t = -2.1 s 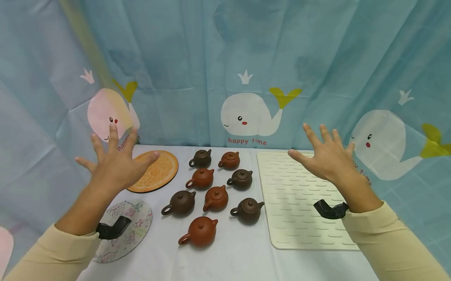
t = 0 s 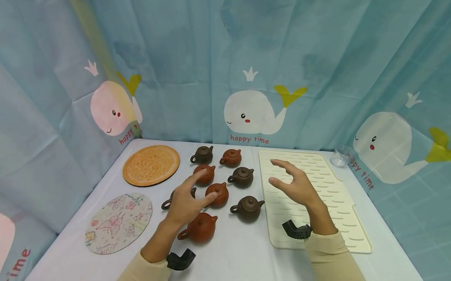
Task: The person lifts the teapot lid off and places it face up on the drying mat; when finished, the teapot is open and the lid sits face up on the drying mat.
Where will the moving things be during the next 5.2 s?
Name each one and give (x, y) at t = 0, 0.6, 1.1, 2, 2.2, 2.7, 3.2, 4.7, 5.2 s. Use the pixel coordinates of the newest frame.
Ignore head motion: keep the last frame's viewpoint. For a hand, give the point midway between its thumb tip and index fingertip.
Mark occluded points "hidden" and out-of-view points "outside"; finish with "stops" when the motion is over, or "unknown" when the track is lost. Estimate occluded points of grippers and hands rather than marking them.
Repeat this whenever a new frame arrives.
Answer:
dark brown teapot lid: (249, 203) (249, 203) (249, 203) (250, 203) (250, 203) (251, 199) (253, 193) (296, 186) (322, 193)
left hand: (207, 182) (226, 193) (234, 198) (235, 208) stops
right hand: (268, 171) (257, 181) (251, 190) (246, 203) (246, 203) (248, 199) (252, 192) (292, 187) (318, 194)

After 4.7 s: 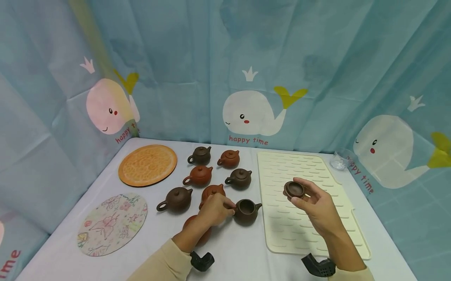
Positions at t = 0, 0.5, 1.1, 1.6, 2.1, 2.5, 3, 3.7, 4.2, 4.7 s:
dark brown teapot lid: (294, 190) (320, 198) (342, 212) (349, 226) (346, 229) (343, 228) (342, 228) stops
left hand: (231, 212) (230, 211) (232, 211) (231, 211) (231, 211) (231, 211) (231, 211) (231, 210) (228, 206) (208, 196)
right hand: (290, 191) (316, 198) (339, 213) (345, 225) (342, 228) (338, 227) (338, 229) (338, 229) (342, 226) (346, 215)

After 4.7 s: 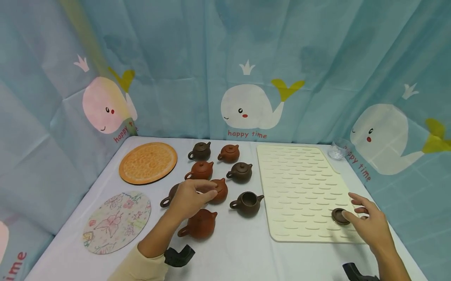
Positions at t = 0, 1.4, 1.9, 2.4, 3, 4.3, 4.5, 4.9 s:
red clay teapot lid: (202, 219) (202, 219) (202, 219) (202, 219) (202, 219) (199, 214) (198, 211) (205, 205)
left hand: (211, 191) (178, 223) (180, 229) stops
right hand: (345, 204) (274, 193) (241, 195) (212, 205) (196, 218) (197, 213) (199, 211) (207, 205)

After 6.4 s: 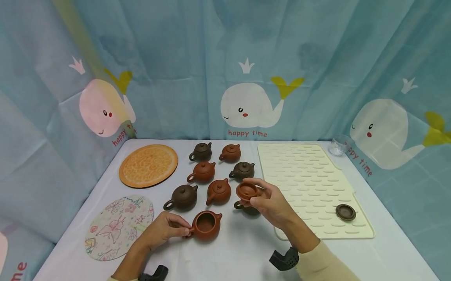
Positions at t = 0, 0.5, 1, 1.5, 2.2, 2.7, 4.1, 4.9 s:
red clay teapot lid: (247, 191) (271, 189) (292, 190) (307, 197) (318, 211) (317, 217) stops
left hand: (184, 233) (184, 233) (183, 233) (183, 233) (184, 233) (184, 233) (181, 215) (194, 194)
right hand: (241, 192) (266, 192) (289, 193) (305, 199) (314, 212) (313, 216) (320, 210) (312, 189)

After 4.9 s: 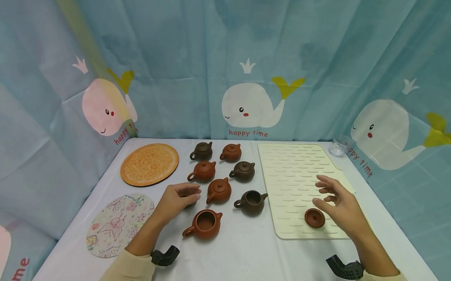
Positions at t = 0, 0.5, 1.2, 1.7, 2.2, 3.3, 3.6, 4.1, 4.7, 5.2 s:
red clay teapot lid: (220, 186) (220, 186) (220, 186) (220, 186) (219, 187) (219, 184) (220, 180) (223, 175) (230, 172) (241, 171)
left hand: (195, 193) (202, 194) (206, 198) stops
right hand: (312, 189) (281, 173) (231, 176) (218, 182) (212, 188) (216, 182) (218, 180) (221, 171) (226, 169) (234, 171)

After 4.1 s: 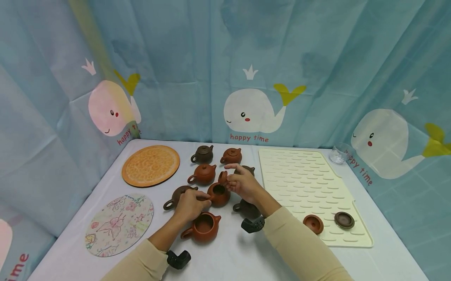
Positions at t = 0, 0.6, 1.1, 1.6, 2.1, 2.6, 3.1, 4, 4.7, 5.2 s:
red clay teapot lid: (223, 178) (230, 175) (240, 174) (257, 174) (279, 173) (303, 175) (320, 179) (328, 193) (327, 200) (326, 201)
right hand: (221, 174) (225, 171) (233, 174) (250, 175) (273, 175) (296, 175) (314, 180) (321, 193) (321, 202) (320, 203)

